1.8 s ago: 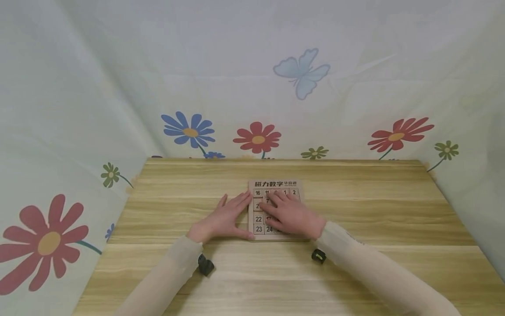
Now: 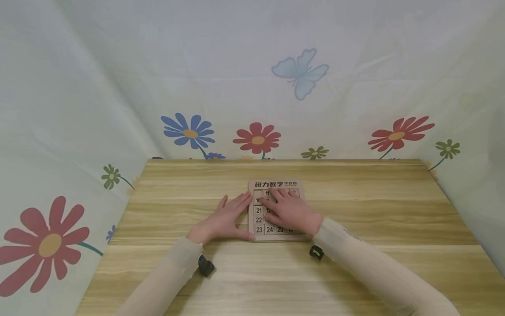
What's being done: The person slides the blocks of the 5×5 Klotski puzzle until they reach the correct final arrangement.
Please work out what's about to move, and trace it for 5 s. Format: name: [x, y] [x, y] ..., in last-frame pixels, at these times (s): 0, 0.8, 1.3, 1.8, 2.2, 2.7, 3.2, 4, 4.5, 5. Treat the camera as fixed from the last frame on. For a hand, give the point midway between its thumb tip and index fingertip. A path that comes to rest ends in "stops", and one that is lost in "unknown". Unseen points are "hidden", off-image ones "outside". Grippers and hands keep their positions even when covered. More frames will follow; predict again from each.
right hand: [257, 207] [265, 202] [256, 202] [264, 200] [274, 201] [270, 202] [264, 203] [282, 203] [276, 203] [274, 203]

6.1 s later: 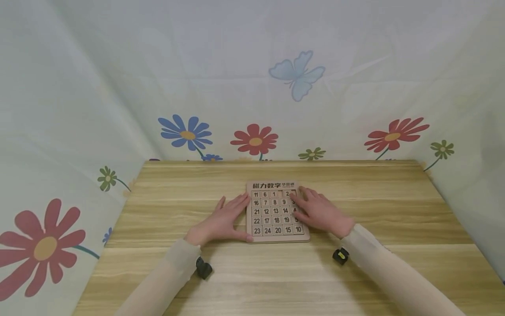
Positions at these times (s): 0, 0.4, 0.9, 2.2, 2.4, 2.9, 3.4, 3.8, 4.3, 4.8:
right hand: [286, 202] [281, 202] [283, 205] [289, 203] [288, 204] [294, 215] [295, 218] [294, 213] [293, 210] [295, 222]

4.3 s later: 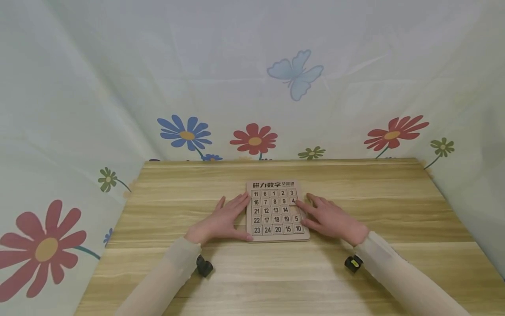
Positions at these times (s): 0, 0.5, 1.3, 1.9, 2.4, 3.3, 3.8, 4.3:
right hand: [293, 209] [295, 221] [298, 227] [297, 222] [296, 220] [298, 236] [297, 229] [291, 233]

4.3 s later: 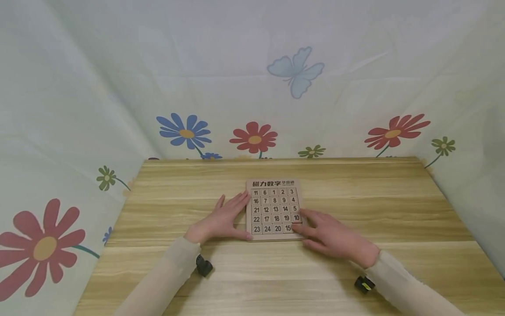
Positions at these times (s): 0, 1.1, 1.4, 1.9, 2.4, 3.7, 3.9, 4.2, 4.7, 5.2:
wooden tile number 15: [288, 228] [297, 228] [298, 228] hidden hidden hidden hidden hidden hidden hidden
right hand: [291, 232] [294, 235] [283, 237] [283, 237] [288, 236] [277, 237] [280, 237] [269, 238] [261, 239] [260, 238]

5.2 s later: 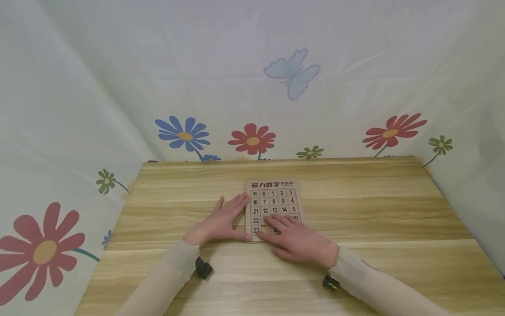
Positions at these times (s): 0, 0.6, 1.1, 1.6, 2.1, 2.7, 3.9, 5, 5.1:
wooden tile number 21: [256, 211] [256, 211] [256, 211] [256, 211] [256, 211] [256, 212] [256, 221] stops
wooden tile number 23: [256, 230] [266, 230] stops
wooden tile number 22: [256, 220] [256, 220] [256, 220] [256, 223] [256, 231] stops
right hand: [259, 239] [270, 239] [260, 232] [258, 231] [259, 238] [256, 219] [256, 228] [256, 211] [256, 213]

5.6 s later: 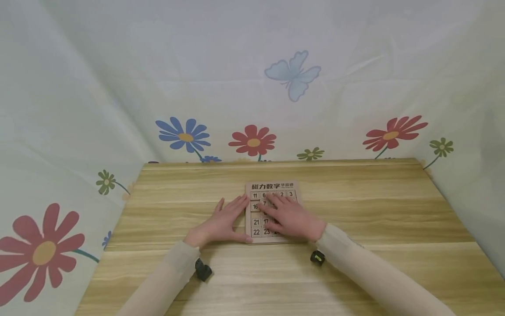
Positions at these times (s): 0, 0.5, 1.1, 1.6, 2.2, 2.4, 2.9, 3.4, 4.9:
right hand: [256, 214] [257, 217] [256, 208] [254, 202] [255, 211] [257, 209] [261, 204] [254, 205] [261, 204]

